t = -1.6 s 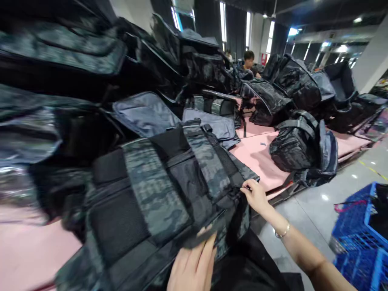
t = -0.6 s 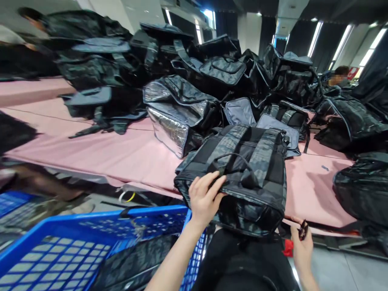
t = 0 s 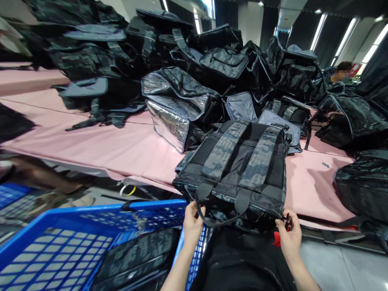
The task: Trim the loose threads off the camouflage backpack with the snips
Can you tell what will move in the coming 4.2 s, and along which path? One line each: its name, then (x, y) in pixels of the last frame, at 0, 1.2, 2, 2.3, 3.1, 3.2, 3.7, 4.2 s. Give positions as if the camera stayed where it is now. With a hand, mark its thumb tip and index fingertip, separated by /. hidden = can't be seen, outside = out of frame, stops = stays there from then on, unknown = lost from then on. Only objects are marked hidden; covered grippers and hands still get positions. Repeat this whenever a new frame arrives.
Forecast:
red-handled thread snips: (286, 224) (305, 213) (297, 199) (298, 197) (298, 200) (298, 200) (237, 208) (217, 216)
right hand: (278, 220)/(282, 217) (297, 205)/(299, 203) (291, 193)/(286, 192) (289, 191)/(285, 191) (289, 193)/(285, 193) (288, 194)/(286, 192) (239, 206)/(230, 203) (203, 204)/(206, 220)

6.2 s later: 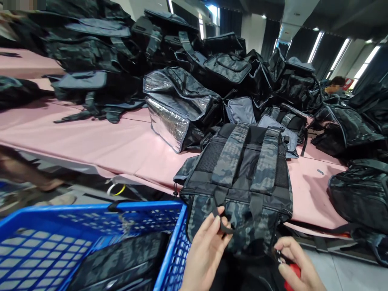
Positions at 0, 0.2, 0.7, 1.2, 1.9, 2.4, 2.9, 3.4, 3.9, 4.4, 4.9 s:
red-handled thread snips: (285, 264) (256, 242) (235, 224) (235, 223) (238, 224) (244, 225) (280, 220) (276, 242) (270, 239) (271, 237) (277, 229)
left hand: (219, 221)/(222, 211) (225, 226)/(223, 216) (225, 233)/(226, 229) (225, 231)/(225, 225) (224, 232)/(220, 225) (222, 231)/(222, 225) (227, 236)/(220, 219) (248, 230)/(244, 226) (248, 234)/(245, 228) (247, 233)/(241, 227) (253, 237)/(249, 232)
right hand: (276, 263)/(271, 253) (251, 251)/(250, 240) (231, 228)/(230, 224) (232, 228)/(232, 224) (235, 227)/(234, 225) (239, 229)/(240, 222) (274, 224)/(275, 219) (272, 246)/(273, 238) (265, 242)/(267, 235) (267, 241)/(268, 237) (277, 231)/(272, 234)

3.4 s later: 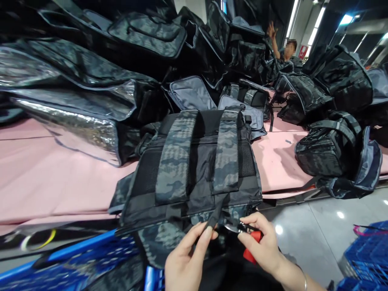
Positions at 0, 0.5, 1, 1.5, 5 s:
red-handled thread snips: (244, 229) (237, 229) (238, 226) (243, 216) (267, 235)
left hand: (209, 233)/(208, 226) (212, 235)/(211, 228) (211, 234)/(207, 228) (216, 237)/(211, 233) unknown
right hand: (239, 235)/(241, 226) (232, 235)/(233, 227) (233, 232)/(235, 228) (241, 220)/(239, 223) (252, 239)/(248, 231)

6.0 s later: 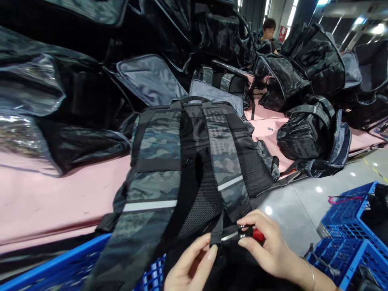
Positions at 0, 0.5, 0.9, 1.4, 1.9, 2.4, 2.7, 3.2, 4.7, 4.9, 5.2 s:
camouflage backpack: hidden hidden hidden (192, 172) (193, 174) (184, 172) (195, 171) stops
red-handled thread snips: (245, 232) (245, 228) (238, 231) (239, 239) (248, 224) (246, 225) (230, 221) (226, 224) (210, 251) (209, 255) (220, 262)
right hand: (245, 241)/(241, 227) (243, 234)/(240, 229) (236, 234)/(233, 232) (225, 253)/(219, 243) (237, 226)/(243, 231) (228, 234)/(230, 228) (209, 231)/(224, 228) (203, 237)/(217, 234) (190, 264)/(210, 268) (199, 263)/(207, 272) (221, 268)/(217, 260)

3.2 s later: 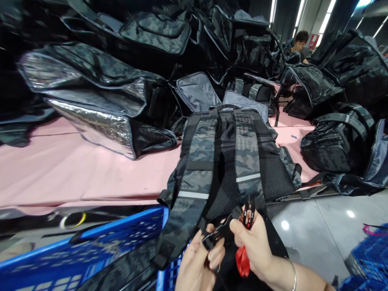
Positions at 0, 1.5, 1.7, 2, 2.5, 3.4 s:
red-handled thread snips: (249, 217) (233, 237) (232, 241) (241, 250) (239, 250) (238, 234)
right hand: (231, 221)/(241, 224) (218, 243)/(232, 253) (224, 245)/(230, 256) (242, 255)/(239, 246) (238, 256)/(236, 249) (229, 238)/(240, 249)

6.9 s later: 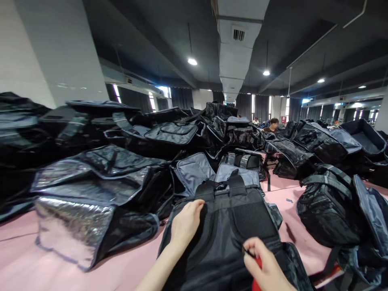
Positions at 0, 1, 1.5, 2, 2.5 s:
camouflage backpack: (221, 238) (222, 235) (220, 239) (222, 239) (223, 263)
red-handled thread snips: hidden (228, 205) (221, 208) (230, 205) (257, 208)
left hand: (200, 206)/(203, 205) (209, 201)/(210, 202) (209, 203)/(210, 203) (202, 202)/(202, 203) (135, 240)/(132, 246)

